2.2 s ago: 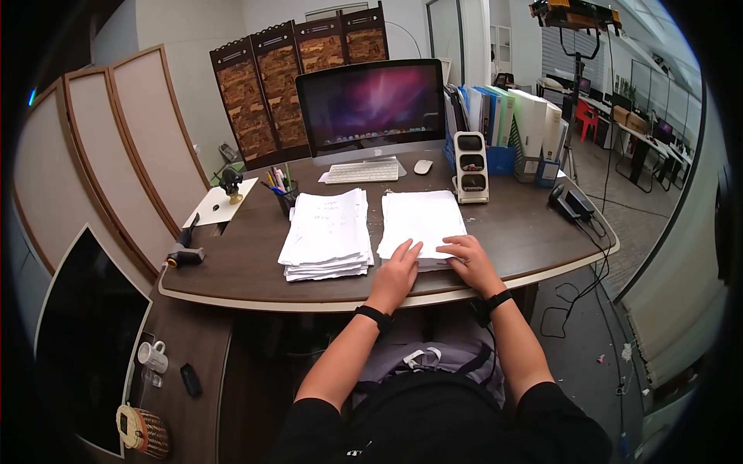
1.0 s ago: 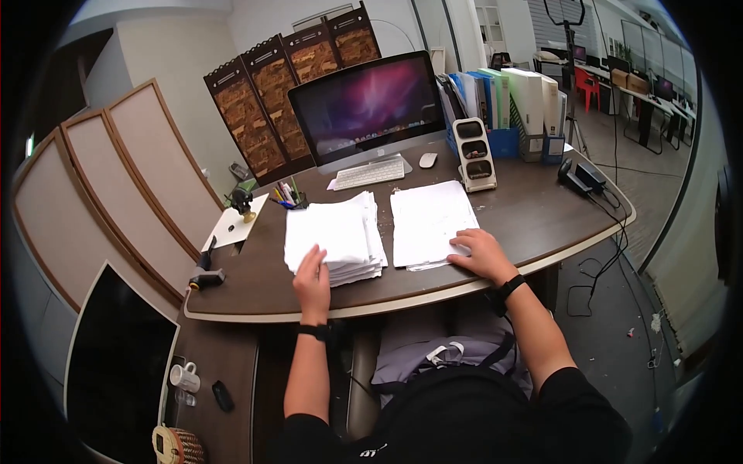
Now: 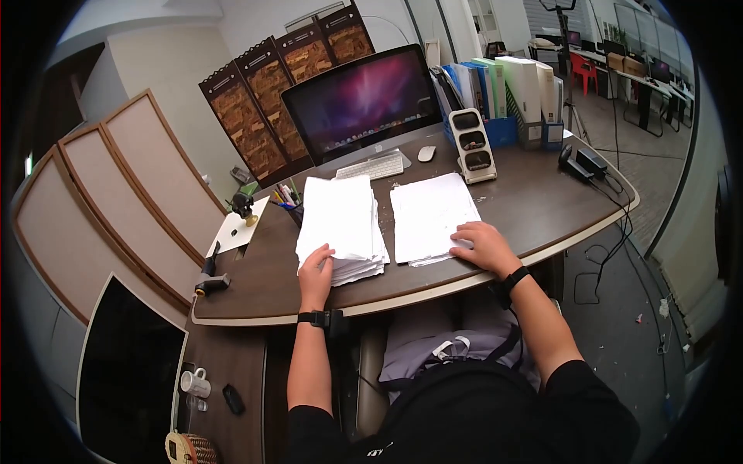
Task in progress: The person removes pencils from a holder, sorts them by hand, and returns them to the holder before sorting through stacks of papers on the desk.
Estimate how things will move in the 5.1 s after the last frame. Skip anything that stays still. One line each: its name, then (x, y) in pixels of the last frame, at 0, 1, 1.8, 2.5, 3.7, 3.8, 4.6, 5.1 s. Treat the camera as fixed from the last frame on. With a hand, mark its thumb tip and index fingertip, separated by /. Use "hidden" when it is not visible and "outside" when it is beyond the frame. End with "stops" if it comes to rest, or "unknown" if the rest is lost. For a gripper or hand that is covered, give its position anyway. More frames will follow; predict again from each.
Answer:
blank white paper sheet: (336, 216) (341, 234) (341, 234) (341, 234) hidden hidden hidden hidden
white sheet with pencil scribbles: (434, 217) (437, 215) (431, 212) (433, 218) (335, 210) (335, 215) (346, 220) (346, 220)
left hand: (328, 257)/(330, 250) (411, 264)/(408, 250) (415, 248)/(416, 235) (411, 258)/(418, 240) (319, 259)/(318, 249) (319, 261)/(319, 254) (385, 252)/(384, 243) (409, 246)/(397, 244)
right hand: (454, 250)/(457, 239) (458, 246)/(460, 241) (456, 247)/(463, 210) (458, 252)/(454, 234) (462, 209)/(458, 206) (462, 210)/(458, 207) (466, 209)/(463, 188) (467, 205)/(464, 187)

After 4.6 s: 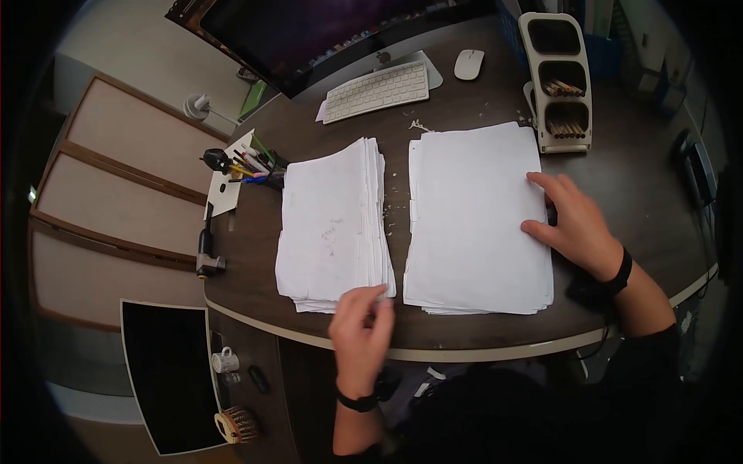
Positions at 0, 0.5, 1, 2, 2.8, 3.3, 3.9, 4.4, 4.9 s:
blank white paper sheet: (477, 218) (477, 218) (476, 220) (324, 221) (330, 221) (330, 221) (330, 221) hidden hidden
printed cover sheet with blue logo: hidden hidden hidden (480, 217) (480, 217) (484, 219) (477, 220) (305, 205) (318, 217)
left hand: (383, 305)/(383, 287) (425, 281)/(407, 270) (410, 275)/(404, 273) (270, 272)/(273, 275) (273, 277)/(262, 275) (438, 282)/(415, 264) (409, 272)/(398, 272) (266, 275)/(272, 273) (269, 258)/(278, 262)

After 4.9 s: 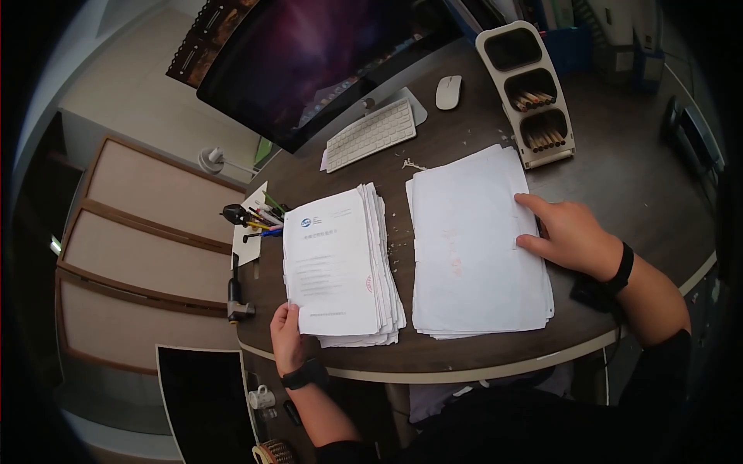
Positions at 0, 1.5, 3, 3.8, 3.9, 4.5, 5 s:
white sheet with faint red stamps: (477, 244) (477, 244) (468, 248) (438, 258) (424, 260) (316, 265) (333, 266)
left hand: (290, 302)/(299, 304) (441, 304)/(411, 291) (424, 313)/(418, 307) (393, 321)/(384, 314) (376, 322)/(370, 318) (286, 312)/(289, 310) (300, 306)/(297, 304)

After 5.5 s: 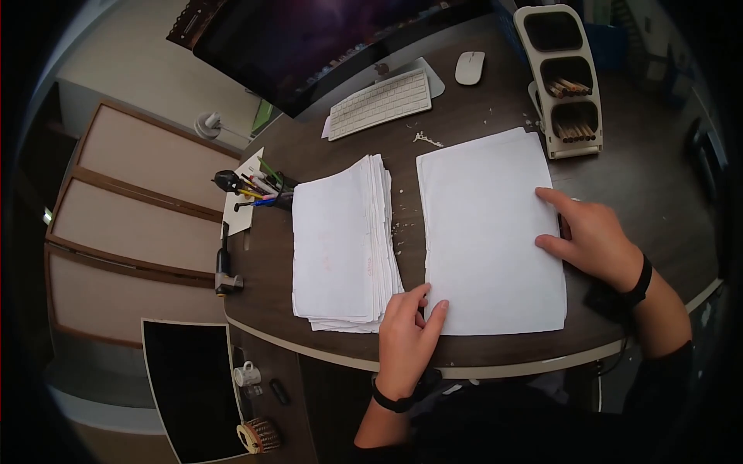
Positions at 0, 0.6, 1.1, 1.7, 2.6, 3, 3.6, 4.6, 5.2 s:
blank white paper sheet: (491, 235) (489, 237) (340, 245) (315, 244) (328, 244) (328, 244) (328, 244) (328, 244) hidden
blank white paper sheet: hidden hidden (487, 235) (487, 235) (487, 235) (491, 234) (484, 236) (488, 253) (332, 255)
left hand: (444, 306)/(431, 289) (439, 298)/(430, 297) (291, 303)/(293, 300) (274, 283)/(279, 281) (433, 310)/(420, 290) (441, 300)/(429, 294) (407, 299)/(409, 286) (409, 338)/(415, 297) (293, 335)/(280, 296)

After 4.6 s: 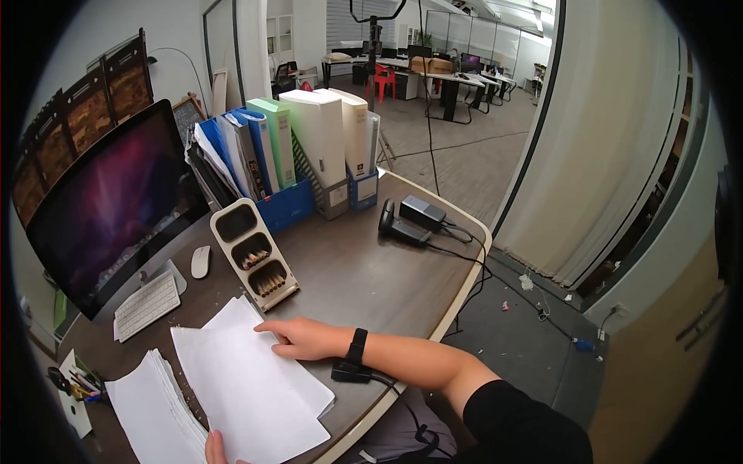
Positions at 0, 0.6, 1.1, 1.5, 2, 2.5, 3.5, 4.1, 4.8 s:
blank white paper sheet: (248, 389) (157, 428) (157, 434) (156, 430) (156, 430) (156, 430) hidden hidden hidden
blank white paper sheet: hidden (258, 376) (258, 376) (258, 376) (253, 371) (249, 375) (160, 419) (160, 429) (159, 429)
left hand: (237, 463)/(217, 433) outside outside/(141, 463) outside (252, 445)/(241, 442) (248, 444)/(243, 442) outside outside outside
right hand: (278, 349)/(258, 328) (271, 356)/(259, 326) (272, 357)/(258, 328) (279, 356)/(259, 332) (278, 351)/(260, 351) (277, 350)/(255, 346) (283, 358)/(269, 335) (294, 357)/(266, 326) (285, 368)/(263, 331)

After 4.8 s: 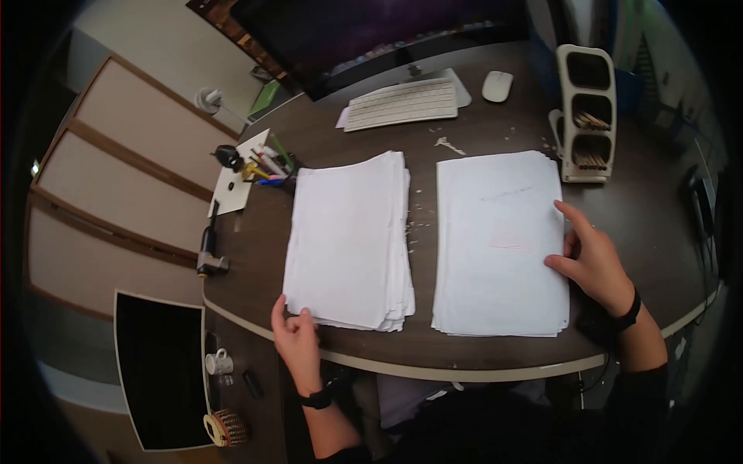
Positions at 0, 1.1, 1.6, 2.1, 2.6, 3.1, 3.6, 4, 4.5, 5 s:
white sheet with pink drawing: (500, 242) (509, 242) (505, 246) (388, 231) (342, 237) stops
blank white paper sheet: hidden hidden hidden (494, 247) (494, 247) (494, 247) (494, 247) (495, 254) (486, 258) (405, 251)
left hand: (304, 311)/(285, 297) (448, 312)/(436, 303) (429, 314)/(417, 289) (312, 300)/(309, 277) (298, 295)/(295, 280) (421, 337)/(410, 315) (455, 333)/(432, 312) (462, 341)/(434, 298) (458, 340)/(423, 301) (361, 330)/(364, 320)
right hand: (555, 263)/(559, 206) (558, 262)/(562, 228) (560, 258)/(565, 219) (559, 257)/(562, 220) (557, 258)/(559, 223) (549, 291)/(544, 264) (555, 288)/(549, 261) (550, 294)/(545, 245) (547, 296)/(547, 236) (548, 291)/(549, 240)

